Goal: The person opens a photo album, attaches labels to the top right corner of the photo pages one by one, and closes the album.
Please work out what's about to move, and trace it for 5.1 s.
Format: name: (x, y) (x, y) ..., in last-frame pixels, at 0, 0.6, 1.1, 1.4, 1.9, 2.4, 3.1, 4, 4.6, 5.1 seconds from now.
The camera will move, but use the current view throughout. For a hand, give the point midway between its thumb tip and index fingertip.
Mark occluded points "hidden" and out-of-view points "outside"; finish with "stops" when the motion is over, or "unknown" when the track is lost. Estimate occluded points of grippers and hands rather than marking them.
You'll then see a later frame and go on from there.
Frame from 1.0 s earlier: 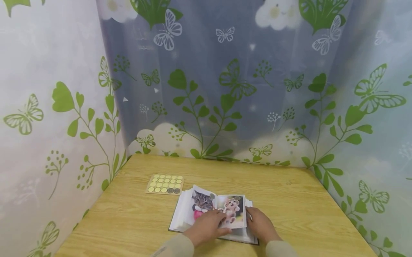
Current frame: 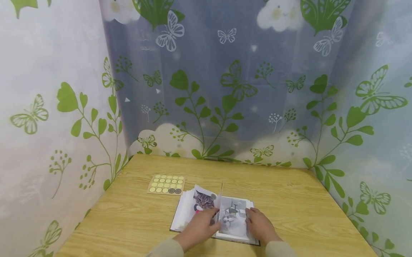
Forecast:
left hand: (219, 212) (202, 206) (190, 209) (188, 213) (187, 215) (184, 215) (171, 199) (160, 181) (164, 184) (165, 185)

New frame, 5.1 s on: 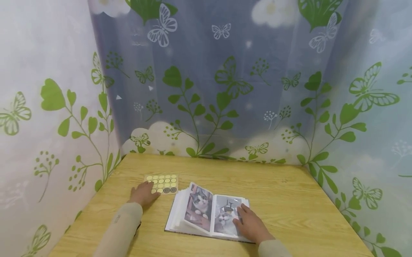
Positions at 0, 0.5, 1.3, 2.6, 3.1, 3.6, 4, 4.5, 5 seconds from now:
yellow sticker sheet: (162, 183) (163, 182) (176, 171) (217, 180) (222, 180) (223, 179) (221, 181) (218, 177) (214, 177)
round gray label: (167, 191) (166, 189) (178, 176) (219, 190) (221, 186) (218, 182) (216, 182) stops
left hand: (159, 185) (159, 185) (171, 172) (208, 180) (208, 182) (214, 184) (212, 178) (211, 181) (210, 182)
right hand: (235, 209) (234, 209) (235, 208) (229, 187) (230, 183) (226, 182) (224, 190) (225, 192) (226, 179)

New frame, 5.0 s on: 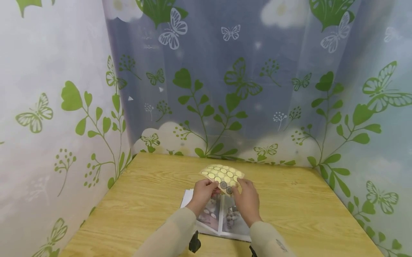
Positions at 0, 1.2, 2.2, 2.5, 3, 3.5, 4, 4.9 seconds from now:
yellow sticker sheet: (223, 176) (214, 174) (199, 177) (188, 177) (169, 182) (168, 186) stops
round gray label: (223, 185) (222, 189) (232, 195) (233, 198) (234, 199) (232, 199) (231, 197) (222, 190)
left hand: (218, 181) (221, 184) (204, 181) (193, 180) (172, 184) (165, 182) (204, 189) (207, 213)
right hand: (234, 179) (224, 185) (232, 189) (233, 191) (234, 193) (233, 193) (232, 191) (220, 187)

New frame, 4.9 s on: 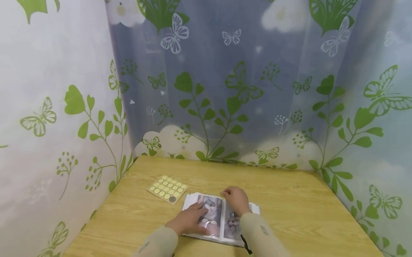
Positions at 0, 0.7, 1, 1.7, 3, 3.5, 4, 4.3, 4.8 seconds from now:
round gray label: (223, 193) (218, 199) (217, 200) hidden hidden hidden hidden hidden hidden
right hand: (221, 190) (217, 196) (216, 198) (215, 203) (211, 206) (214, 207) (217, 204) (215, 201) (211, 202)

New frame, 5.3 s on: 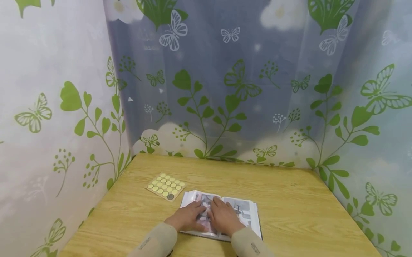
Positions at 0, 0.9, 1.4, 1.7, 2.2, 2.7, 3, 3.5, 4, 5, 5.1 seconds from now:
left hand: (206, 214) (206, 214) (205, 214) (205, 214) (206, 214) (206, 214) (205, 214) (203, 212) (204, 211) (194, 198) (191, 196)
right hand: (210, 202) (210, 204) (210, 204) (211, 201) (210, 199) (209, 200) (210, 202) (224, 208) (230, 210) stops

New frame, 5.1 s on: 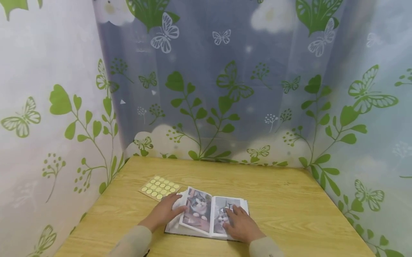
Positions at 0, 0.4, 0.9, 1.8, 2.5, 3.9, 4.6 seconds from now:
yellow sticker sheet: (160, 188) (160, 188) (160, 188) (162, 188) (162, 190) (161, 192) (167, 184)
left hand: (186, 197) (176, 193) (164, 186) (159, 185) (159, 190) (164, 192) (165, 183)

